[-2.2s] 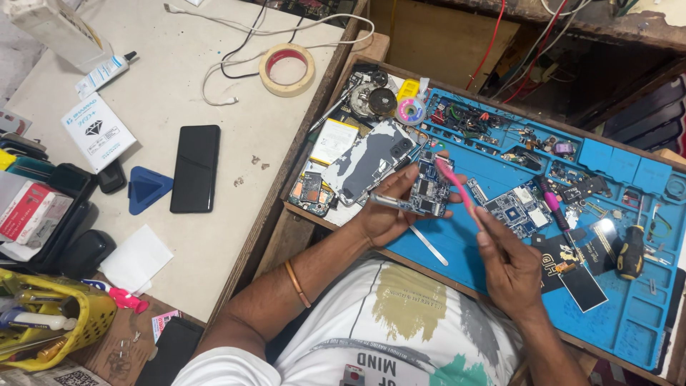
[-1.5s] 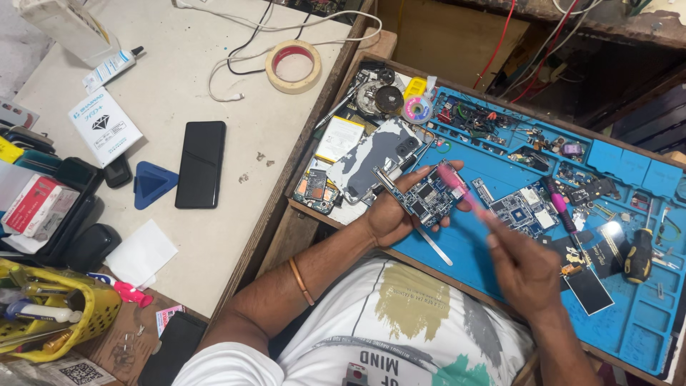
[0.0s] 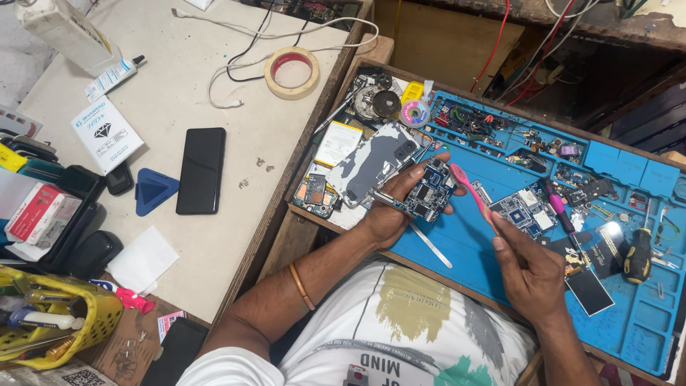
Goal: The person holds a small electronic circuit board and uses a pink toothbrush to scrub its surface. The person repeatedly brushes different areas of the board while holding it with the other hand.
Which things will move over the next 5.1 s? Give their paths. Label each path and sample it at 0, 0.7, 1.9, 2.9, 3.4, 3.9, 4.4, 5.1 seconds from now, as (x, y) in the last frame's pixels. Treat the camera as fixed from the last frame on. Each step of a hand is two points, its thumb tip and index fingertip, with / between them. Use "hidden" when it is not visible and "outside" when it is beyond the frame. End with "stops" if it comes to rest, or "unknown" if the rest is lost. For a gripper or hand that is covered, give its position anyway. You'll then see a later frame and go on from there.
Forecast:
small blue circuit board: (431, 191) (431, 179) (428, 175) (442, 183) (436, 198) (419, 191) (423, 202) (424, 200)
pink toothbrush: (479, 202) (486, 200) (469, 206) (473, 201) (463, 207) (471, 205) (463, 212) (469, 214)
left hand: (420, 167)/(449, 155) (412, 162)/(434, 141) (406, 163)/(423, 139) (436, 199)/(438, 148) (429, 177)/(440, 164) (449, 207)/(442, 152) (451, 237)/(456, 171) (450, 239)/(456, 170)
right hand: (497, 243)/(501, 217) (505, 241)/(509, 214) (493, 246)/(489, 219) (491, 242)/(492, 214) (482, 246)/(483, 219) (488, 244)/(491, 217) (484, 252)/(485, 226) (492, 252)/(493, 227)

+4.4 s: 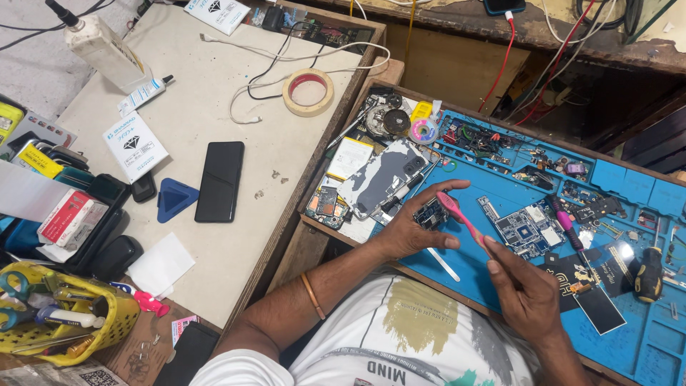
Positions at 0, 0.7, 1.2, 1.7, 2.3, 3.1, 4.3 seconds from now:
small blue circuit board: (431, 214) (432, 213) (433, 213) (433, 209) (426, 203) (435, 196) (462, 210)
pink toothbrush: (471, 226) (476, 228) (468, 230) (477, 218) (478, 220) (489, 214) (494, 212)
left hand: (458, 250)/(462, 186) (457, 251)/(463, 185) (459, 253)/(464, 187) (448, 240)/(464, 183) (415, 177)/(438, 167) (436, 192)/(427, 171) (439, 202)/(463, 179)
right hand: (491, 266)/(492, 240) (499, 266)/(500, 241) (488, 267)/(488, 241) (498, 256)/(499, 232) (496, 257)/(498, 232) (505, 255)/(509, 229) (508, 252)/(514, 225)

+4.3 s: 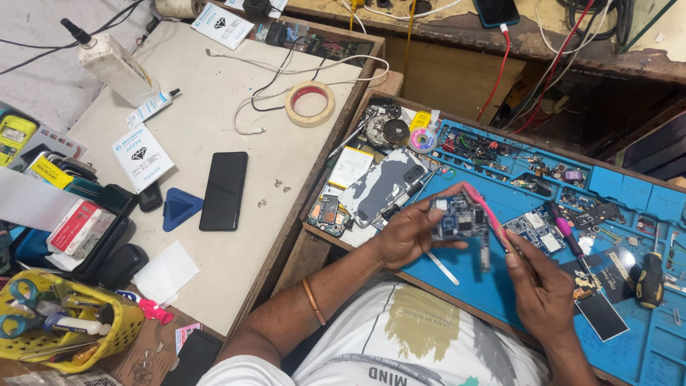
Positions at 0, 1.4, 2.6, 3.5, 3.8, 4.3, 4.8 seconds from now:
small blue circuit board: (461, 218) (485, 228) (480, 217) (464, 235) (460, 234) (444, 208) (446, 207)
pink toothbrush: (493, 219) (492, 210) (539, 207) (509, 210) (505, 213) (487, 226) (484, 224)
left hand: (438, 210)/(462, 187) (455, 232)/(470, 210) (453, 229)/(457, 193) (454, 257)/(476, 202) (451, 253)/(475, 202) (437, 213)/(454, 184) (421, 191)/(460, 198)
right hand: (508, 258)/(514, 232) (520, 248)/(507, 264) (517, 249)/(521, 250) (502, 257)/(504, 252) (498, 258)/(499, 253) (497, 264)/(505, 232) (495, 262)/(500, 234)

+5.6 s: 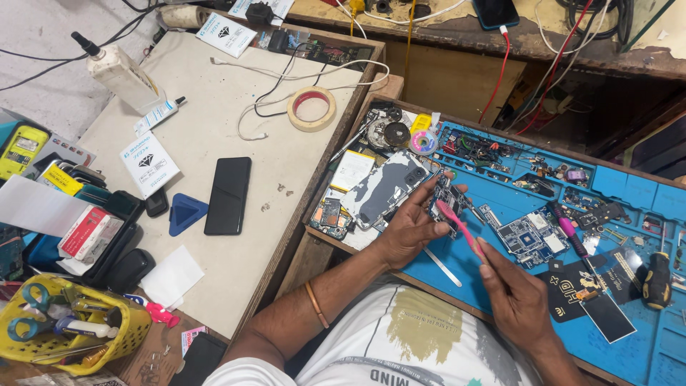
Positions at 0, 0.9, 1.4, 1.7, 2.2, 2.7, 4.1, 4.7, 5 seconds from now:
small blue circuit board: (448, 204) (436, 193) (430, 192) (439, 203) (447, 212) (440, 211) (439, 199) (442, 204) (443, 209)
pink toothbrush: (467, 234) (470, 228) (471, 226) (477, 224) (476, 227) (478, 226) (476, 228) (470, 232) (481, 223)
left hand: (447, 229)/(450, 174) (446, 216)/(434, 167) (441, 209)/(428, 170) (447, 222)/(442, 175) (452, 236)/(447, 180) (415, 202)/(459, 198) (436, 219)/(443, 172) (448, 235)/(444, 172) (450, 241)/(445, 176)
right hand: (483, 270)/(484, 242) (485, 264)/(484, 237) (486, 264)/(486, 236) (491, 259)/(493, 233) (490, 264)/(493, 237) (493, 259)/(495, 232) (492, 266)/(495, 239) (488, 271)/(489, 243) (497, 260)/(499, 232)

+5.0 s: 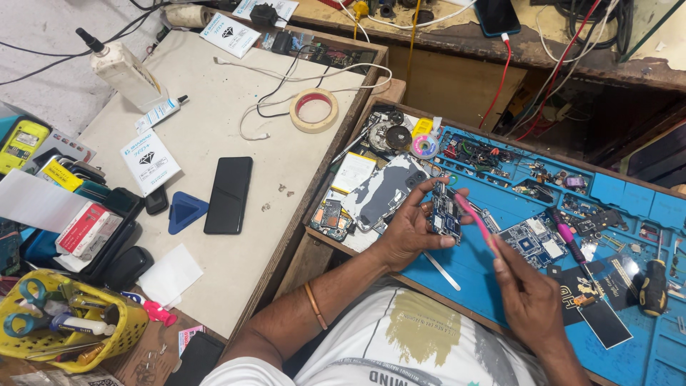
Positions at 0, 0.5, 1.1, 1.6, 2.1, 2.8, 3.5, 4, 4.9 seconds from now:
small blue circuit board: (445, 212) (445, 207) (438, 208) (444, 212) (438, 217) (460, 255) (457, 256) (461, 253) (466, 247)
pink toothbrush: (482, 226) (481, 227) (474, 234) (462, 240) (472, 231) (502, 217) stops
left hand: (451, 244)/(447, 179) (450, 236)/(445, 176) (420, 201)/(455, 191) (421, 200)/(463, 199) (422, 200)/(465, 208) (446, 226)/(475, 265) (445, 227)/(478, 260) (446, 228)/(472, 268) (444, 224)/(470, 255)
right hand: (497, 264)/(500, 236) (496, 264)/(497, 239) (490, 270)/(490, 243) (478, 275)/(480, 246) (488, 267)/(491, 242) (489, 269)/(492, 251) (485, 273)/(488, 255) (489, 272)/(493, 261) (494, 272)/(495, 265)

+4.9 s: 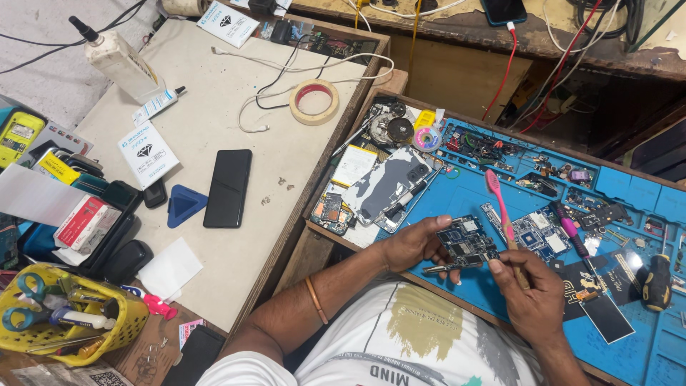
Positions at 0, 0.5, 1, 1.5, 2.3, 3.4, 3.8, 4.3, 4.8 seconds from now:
small blue circuit board: (467, 242) (472, 239) (477, 217) (481, 213) (482, 214) (486, 213) (482, 211) (484, 215) (482, 219)
pink toothbrush: (504, 213) (512, 209) (502, 214) (509, 214) (513, 213) (513, 217) (516, 213) (524, 209) (525, 209)
left hand: (445, 219)/(471, 250) (451, 216)/(470, 246) (442, 203)/(463, 212) (447, 208)/(459, 219) (447, 212)/(453, 222) (456, 221)/(465, 192) (454, 217)/(458, 181) (457, 226)/(461, 196) (456, 231)/(455, 203)
right hand: (496, 267)/(497, 260) (501, 262)/(502, 258) (495, 261)/(496, 255) (506, 254)/(498, 257) (500, 254)/(505, 248) (508, 253)/(503, 249) (502, 252)/(508, 246) (514, 248)/(519, 237) (513, 248)/(519, 236)

